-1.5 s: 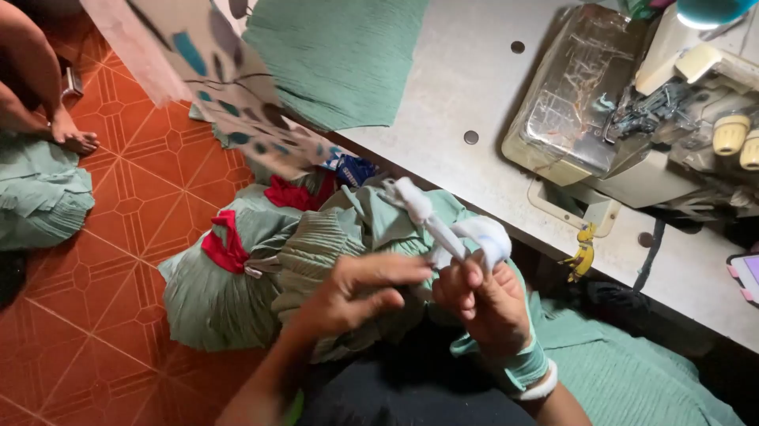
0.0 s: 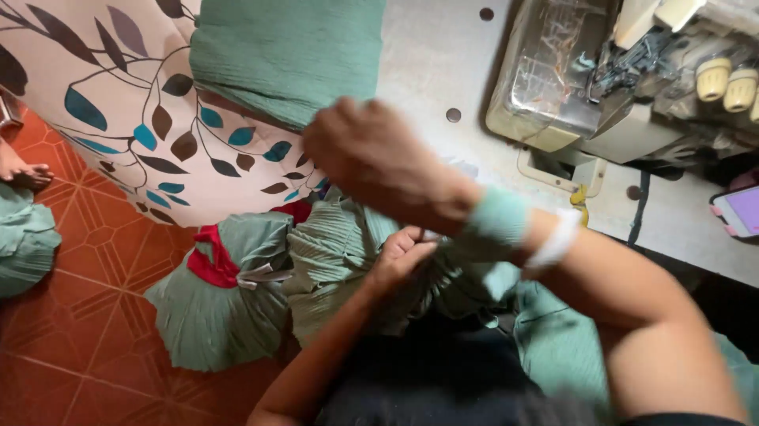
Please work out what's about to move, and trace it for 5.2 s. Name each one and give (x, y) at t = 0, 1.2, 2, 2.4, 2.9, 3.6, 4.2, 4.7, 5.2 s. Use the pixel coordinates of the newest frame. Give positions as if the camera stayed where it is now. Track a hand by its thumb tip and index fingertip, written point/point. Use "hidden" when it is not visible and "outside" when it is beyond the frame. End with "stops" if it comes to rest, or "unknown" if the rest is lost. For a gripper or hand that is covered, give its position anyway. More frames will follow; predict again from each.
bundle of green pleated fabric: (385, 260) (396, 239) (394, 242) (408, 256) (387, 253) (384, 242) stops
white fabric tie strip: (433, 234) (413, 216) (405, 210) (400, 231) (401, 264) (432, 184) (404, 255) (426, 289) (398, 256)
left hand: (439, 244)/(445, 240) (402, 240)/(420, 237) (378, 238)/(425, 235) (413, 273)/(426, 255) (419, 301)/(439, 290) (360, 268)/(363, 288) (436, 254)/(438, 240) (436, 289)/(430, 289) (441, 245)/(433, 245)
right hand: (336, 155)/(333, 143) (638, 258)/(588, 242) (421, 330)/(419, 308) (500, 224)/(493, 216) (432, 156)/(372, 128) (510, 236)/(495, 234) (455, 271)/(437, 281) (440, 294)/(379, 260) (429, 230)/(436, 236)

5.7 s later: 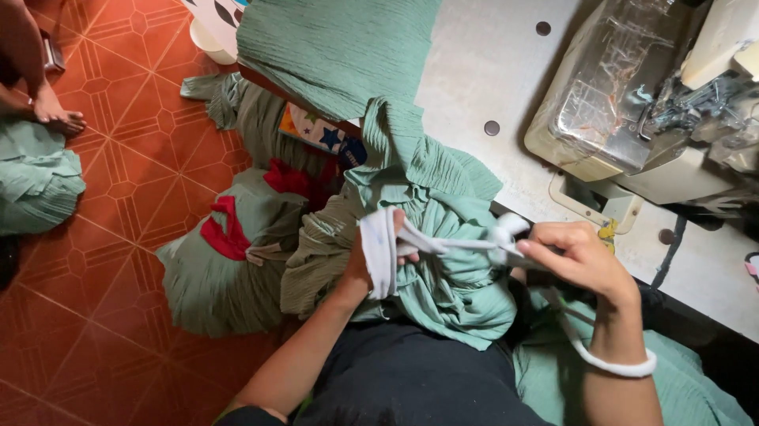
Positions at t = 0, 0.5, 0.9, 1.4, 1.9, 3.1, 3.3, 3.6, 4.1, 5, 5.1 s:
bundle of green pleated fabric: (409, 248) (409, 248) (409, 248) (409, 248) (409, 248) (442, 282) (462, 281) (449, 281) stops
white fabric tie strip: (409, 243) (383, 248) (388, 211) (405, 239) (428, 252) (559, 390) (472, 322) (464, 319) (486, 283) (505, 278) (506, 281)
left hand: (400, 211)/(409, 226) (391, 209)/(414, 239) (362, 160)/(350, 170) (425, 283)/(428, 241) (396, 272)/(412, 250) unknown
right hand: (523, 244)/(541, 264) (428, 255)/(437, 245) (432, 270)/(441, 273) (430, 269)/(432, 267) (442, 263)/(443, 268) (682, 403)/(675, 403) (600, 303)/(627, 343) (552, 301)/(584, 340) (489, 321)/(512, 334) (556, 331)/(563, 342) (590, 341)/(590, 336)

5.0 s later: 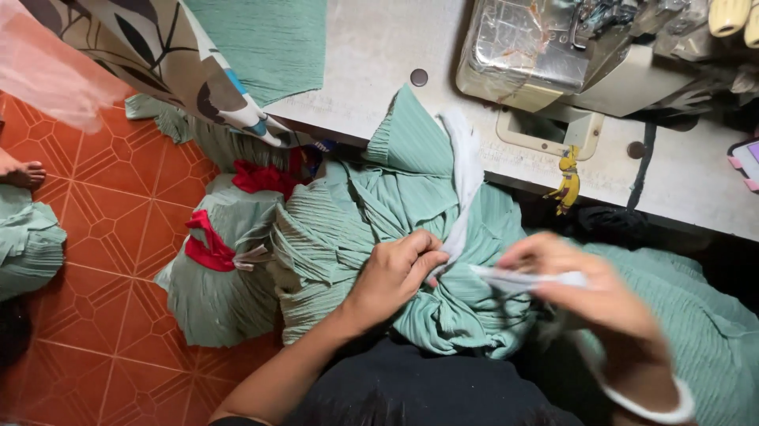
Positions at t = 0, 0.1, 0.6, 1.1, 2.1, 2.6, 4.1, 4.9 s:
bundle of green pleated fabric: (403, 254) (403, 254) (403, 254) (403, 254) (403, 254) (403, 254) (390, 249) (366, 213)
white fabric tie strip: (457, 248) (455, 253) (416, 229) (410, 239) (414, 236) (422, 233) (410, 250) (286, 208)
left hand: (445, 257)/(441, 262) (444, 253)/(439, 253) (421, 249)/(417, 265) (417, 228)/(424, 250) (415, 259)/(435, 241) (412, 273)/(445, 246) (403, 262)/(401, 236) (279, 223)/(278, 208)
right hand: (516, 294)/(527, 302) (547, 301)/(548, 295) (341, 205)/(362, 156) (441, 240)/(444, 238) (441, 256)/(433, 257) (439, 243)/(434, 254) (470, 195)/(458, 194) (441, 236)/(435, 215)

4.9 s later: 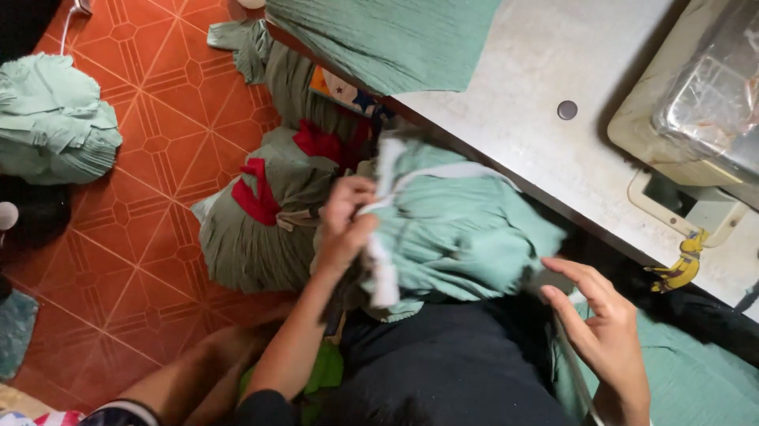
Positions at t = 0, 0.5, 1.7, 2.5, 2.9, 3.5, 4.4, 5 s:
bundle of green pleated fabric: (439, 225) hidden (290, 198) stops
green pleated fabric panel: (391, 41) (391, 41) (391, 41) (391, 41) outside (614, 66) (687, 182) (700, 176)
right hand: (547, 292)/(545, 268) (574, 247)/(570, 227) (735, 258)/(739, 257) (709, 226)/(700, 231) (610, 207)/(566, 169) (646, 30)/(588, 24) (573, 272)/(548, 255) outside

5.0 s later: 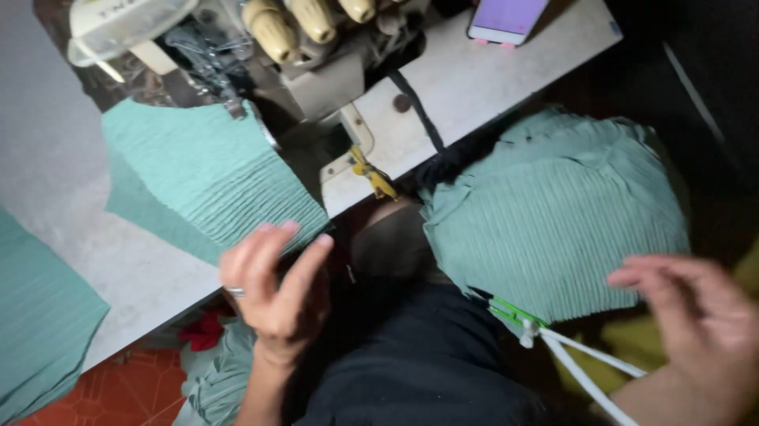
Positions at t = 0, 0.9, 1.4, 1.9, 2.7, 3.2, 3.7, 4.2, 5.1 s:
green pleated fabric panel: (208, 178) (208, 178) (208, 178) (208, 178) (208, 178) (208, 178) (208, 178) (244, 193) (241, 160)
long green fabric piece: (557, 219) (451, 292) (341, 343) outside outside outside (27, 303) (23, 297) (23, 254)
left hand: (317, 252)/(322, 237) (407, 376)/(420, 327) outside outside outside outside (225, 267)/(226, 222) (190, 150)/(201, 165) (207, 136)/(204, 130)
right hand: (632, 269)/(624, 254) (507, 264)/(463, 254) (436, 268)/(393, 230) unknown

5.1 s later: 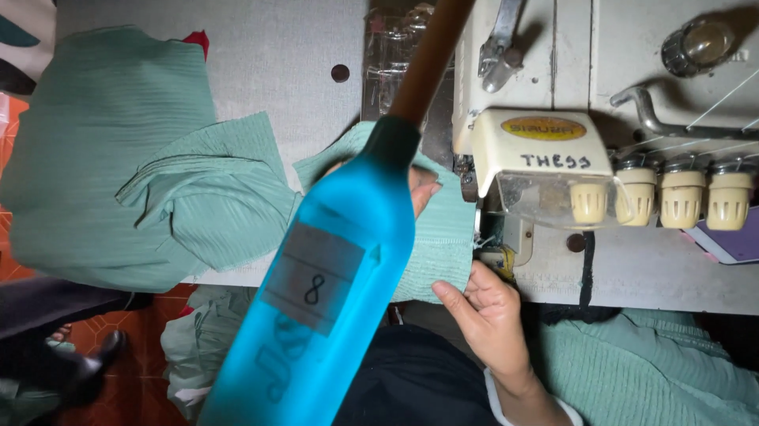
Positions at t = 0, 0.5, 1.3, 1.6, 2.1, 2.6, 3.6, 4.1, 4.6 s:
green pleated fabric panel: (427, 231) (421, 246) (424, 261) (414, 203) (441, 269) (363, 162) stops
long green fabric piece: (225, 199) (205, 209) (201, 220) (200, 220) (203, 215) (207, 209) (210, 211) (181, 242) (157, 283)
left hand: (424, 206)/(421, 196) (429, 253)/(426, 221) (441, 237)/(441, 232) (444, 246)/(460, 220) (439, 218)/(456, 192) (410, 127)/(422, 107) (178, 227)/(139, 191) (163, 218)/(168, 203) (117, 235)/(128, 228)
right hand: (437, 289)/(437, 255) (445, 297)/(440, 269) (441, 293)/(433, 277) (437, 301)/(434, 305) (440, 305)/(467, 261) (447, 292)/(455, 269) (284, 368)/(272, 358) (269, 294)/(268, 234) (192, 335)/(195, 273)

